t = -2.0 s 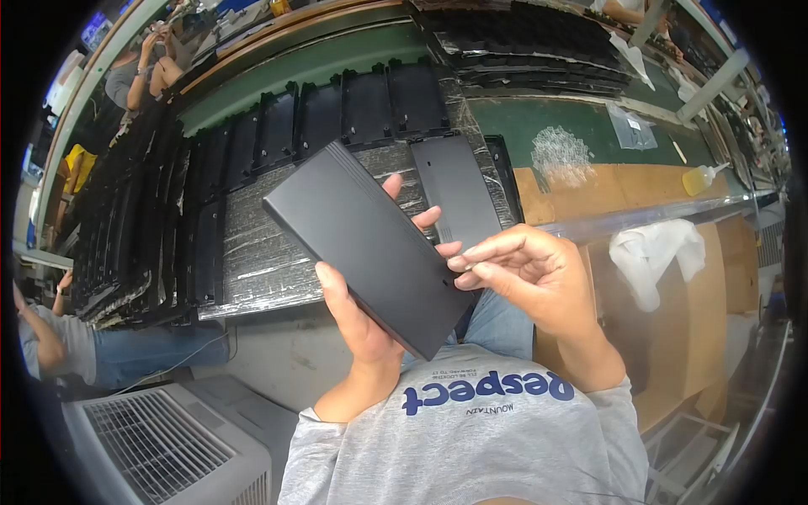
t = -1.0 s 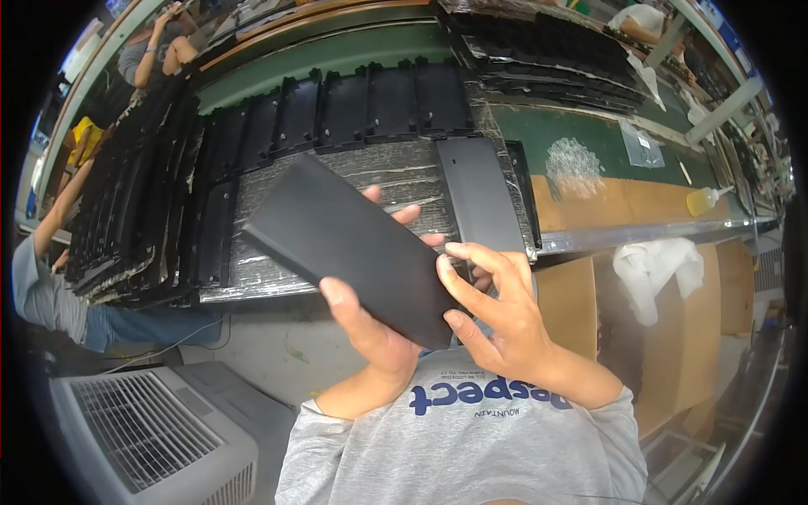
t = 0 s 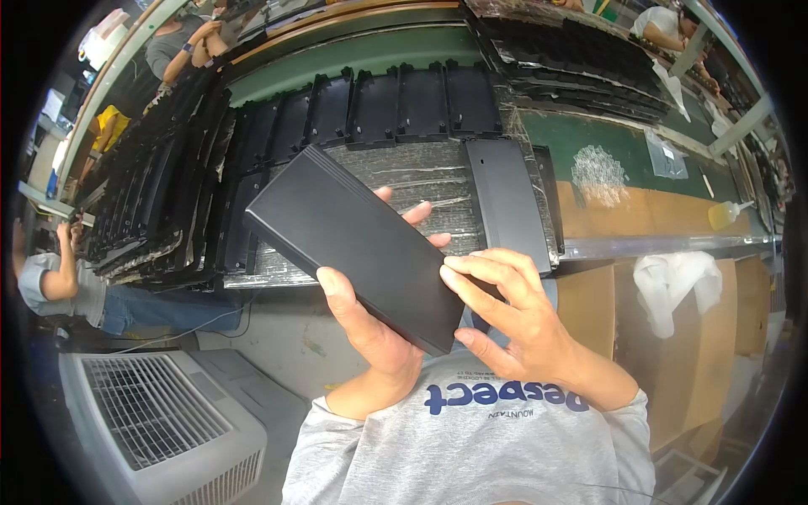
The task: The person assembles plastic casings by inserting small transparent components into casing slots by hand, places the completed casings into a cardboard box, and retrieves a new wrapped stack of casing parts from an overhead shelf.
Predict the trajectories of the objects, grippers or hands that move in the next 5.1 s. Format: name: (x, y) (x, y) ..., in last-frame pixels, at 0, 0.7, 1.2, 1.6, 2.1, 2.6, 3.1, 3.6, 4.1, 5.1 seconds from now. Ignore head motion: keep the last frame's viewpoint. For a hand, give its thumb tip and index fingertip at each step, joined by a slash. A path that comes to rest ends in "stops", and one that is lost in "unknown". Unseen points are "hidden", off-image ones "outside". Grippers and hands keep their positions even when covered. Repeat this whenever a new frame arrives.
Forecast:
black plastic casing: (357, 247) (282, 221) (281, 215) stops
black plastic casing: (505, 202) (505, 202) (524, 204) (533, 194) (575, 195) (523, 228) (516, 228) (543, 244) (538, 255) (559, 253)
small transparent component: hidden hidden hidden hidden hidden hidden hidden (545, 219) (525, 234) (556, 277)
left hand: (304, 274)/(346, 189) (312, 206)/(296, 174) (501, 234)/(480, 173) (497, 244)/(492, 187) (510, 231)/(463, 158) (445, 213)/(481, 158) (451, 215)/(481, 166) (506, 264)/(531, 231) (526, 278)/(525, 234) (546, 326)/(549, 280)
right hand: (462, 337)/(453, 276) (560, 283)/(552, 246) (540, 239)/(552, 193) (503, 250)/(540, 193) (566, 251)/(564, 182) (594, 201)/(599, 196) (590, 205)/(597, 198) (558, 227)/(550, 208) (530, 251)/(534, 230) (553, 310)/(568, 272)

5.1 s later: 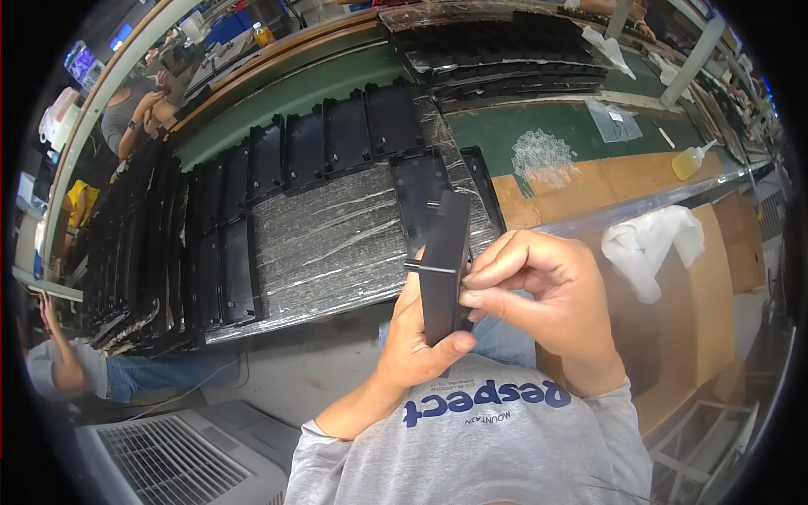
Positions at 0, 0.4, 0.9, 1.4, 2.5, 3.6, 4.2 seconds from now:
black plastic casing: (442, 268) (443, 270) (282, 254) (272, 259) stops
black plastic casing: (418, 196) (418, 196) (418, 196) (418, 196) (353, 240) (357, 237) (377, 247)
left hand: (469, 336)/(475, 286) (459, 334)/(461, 270) (303, 248)/(274, 212) (418, 240)/(391, 190) (342, 237)/(362, 203) (330, 271)/(375, 198) (343, 262)/(382, 222)
right hand: (468, 320)/(472, 281) (454, 287)/(483, 190) (511, 252)/(509, 217) (467, 241)/(470, 197) (520, 174)/(525, 171) (446, 279)/(445, 275) (439, 314)/(427, 288)

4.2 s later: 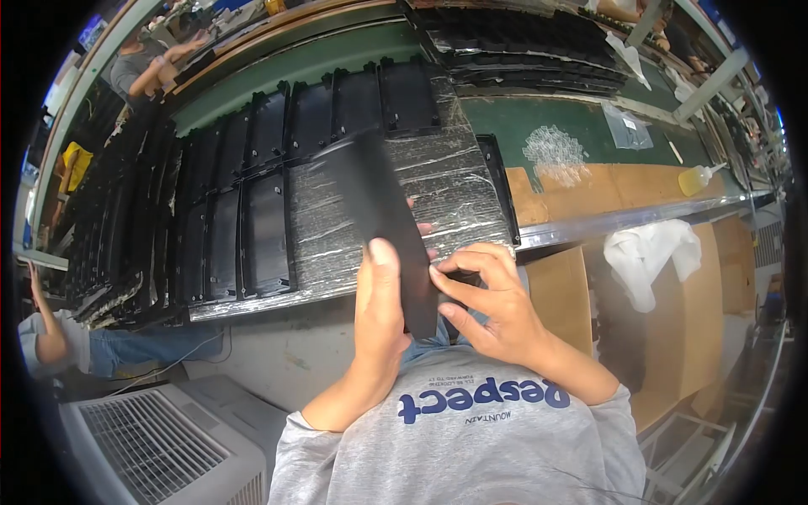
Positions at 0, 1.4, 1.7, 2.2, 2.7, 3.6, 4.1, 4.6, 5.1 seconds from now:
black plastic casing: (385, 230) hidden hidden hidden (308, 223) stops
black plastic casing: hidden hidden hidden hidden hidden (621, 340) (576, 245) (431, 212) (496, 203)
black plastic casing: hidden hidden hidden hidden hidden hidden (543, 245) (381, 158) (443, 192)
left hand: (351, 245)/(395, 202) (405, 252)/(381, 195) (445, 261)/(432, 206) (476, 249)/(473, 201) (452, 259)/(456, 215) (418, 280)/(426, 238) (491, 300)/(489, 228) (369, 220)/(390, 184) (423, 288)/(367, 171)
right hand: (447, 308)/(437, 279) (573, 334)/(591, 346) (570, 340)/(585, 346) (586, 375)/(609, 380) (580, 367)/(601, 378) (623, 381)/(620, 376) (594, 266)/(584, 217) (439, 166)/(428, 150) (520, 172)/(496, 137)

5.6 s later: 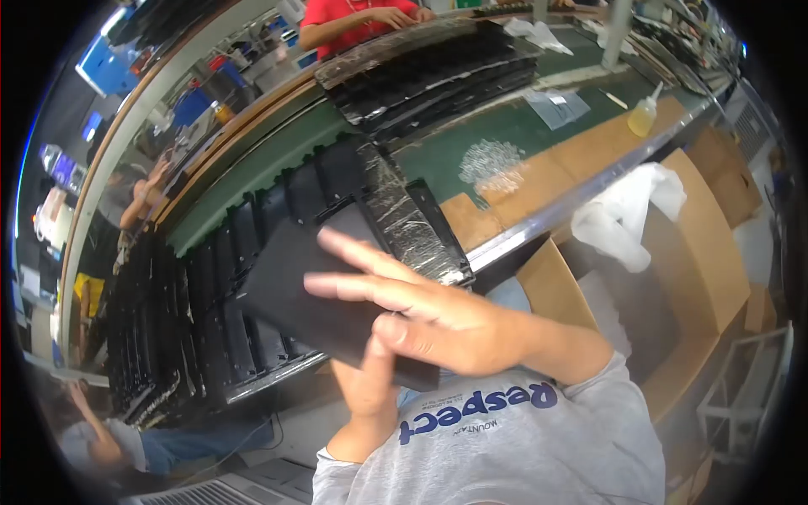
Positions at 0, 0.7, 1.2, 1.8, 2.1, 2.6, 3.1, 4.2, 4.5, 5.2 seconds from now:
black plastic casing: (331, 303) (298, 327) (297, 332) (343, 321) (378, 327) (376, 325) (383, 332) (242, 330) (304, 298) (370, 295)
black plastic casing: (356, 230) (356, 230) (356, 230) (356, 230) (356, 230) (356, 230) (356, 230) (356, 230) (356, 230) (410, 260)
small transparent component: hidden hidden hidden hidden (350, 308) (357, 316) (373, 330) hidden hidden hidden
left hand: (396, 337)/(360, 261) (280, 347)/(266, 269) (280, 352)/(270, 278) (309, 349)/(345, 276) (350, 353)/(405, 307) (378, 363)/(406, 307) (385, 378)/(423, 338) (241, 329)/(225, 304) (302, 292)/(295, 270) (360, 288)/(367, 265)
right hand: (375, 338)/(330, 268) (480, 191)/(487, 185) (485, 200)/(490, 195) (403, 265)/(386, 258) (366, 306)/(347, 299) (381, 319)/(359, 308) (384, 336)/(375, 303) (482, 243)/(478, 221) (398, 273)/(395, 222) (416, 256)/(426, 215)

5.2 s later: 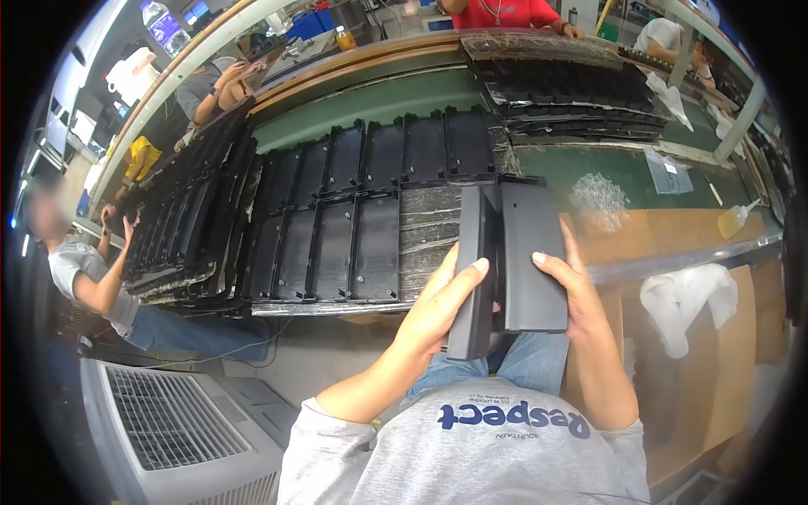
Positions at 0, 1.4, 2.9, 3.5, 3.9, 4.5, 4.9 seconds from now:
black plastic casing: (473, 271) (431, 239) (444, 241) stops
black plastic casing: (533, 256) (628, 288) (667, 388) hidden hidden hidden hidden
black plastic casing: hidden hidden hidden hidden (675, 404) (555, 272) (493, 256)
left hand: (481, 261)/(483, 242) (454, 237)/(449, 184) (518, 324)/(539, 291) (517, 337)/(532, 307) (524, 337)/(541, 309) (565, 286)/(570, 263) (468, 262)/(510, 228)
right hand: (540, 255)/(548, 221) (643, 297)/(619, 272) (678, 389)/(671, 386) (674, 389)/(678, 409) (670, 383)/(682, 402) (579, 327)/(589, 275) (577, 220)/(583, 218)

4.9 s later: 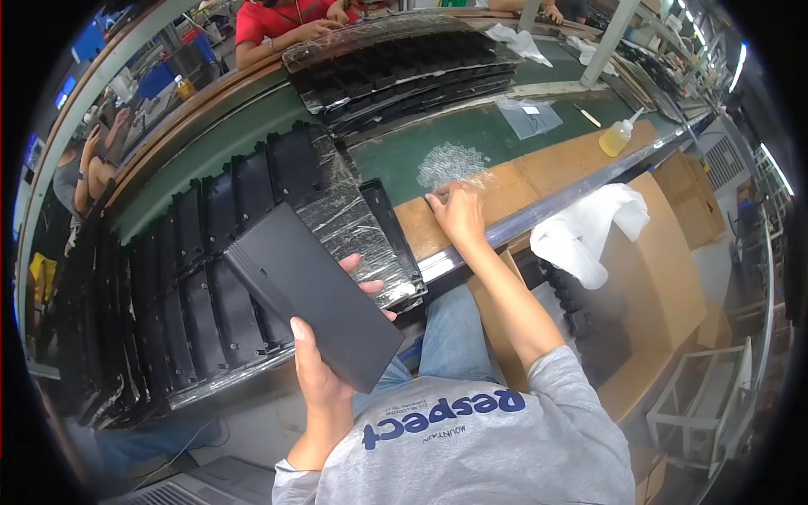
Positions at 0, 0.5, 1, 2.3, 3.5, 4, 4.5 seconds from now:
black plastic casing: (316, 295) (298, 291) (352, 301) (378, 301) (320, 249) (315, 256) (315, 256)
left hand: (287, 315)/(329, 256) (243, 311)/(291, 255) (324, 336)/(366, 290) (378, 340)/(391, 296) (358, 343)/(333, 285) (372, 334)/(373, 293) (362, 348)/(349, 299)
right hand: (432, 200)/(439, 195) (433, 205)/(436, 199) (352, 290)/(336, 271) (362, 306)/(381, 222) (335, 272)/(327, 223) (563, 292)/(567, 272) (585, 304)/(610, 315)

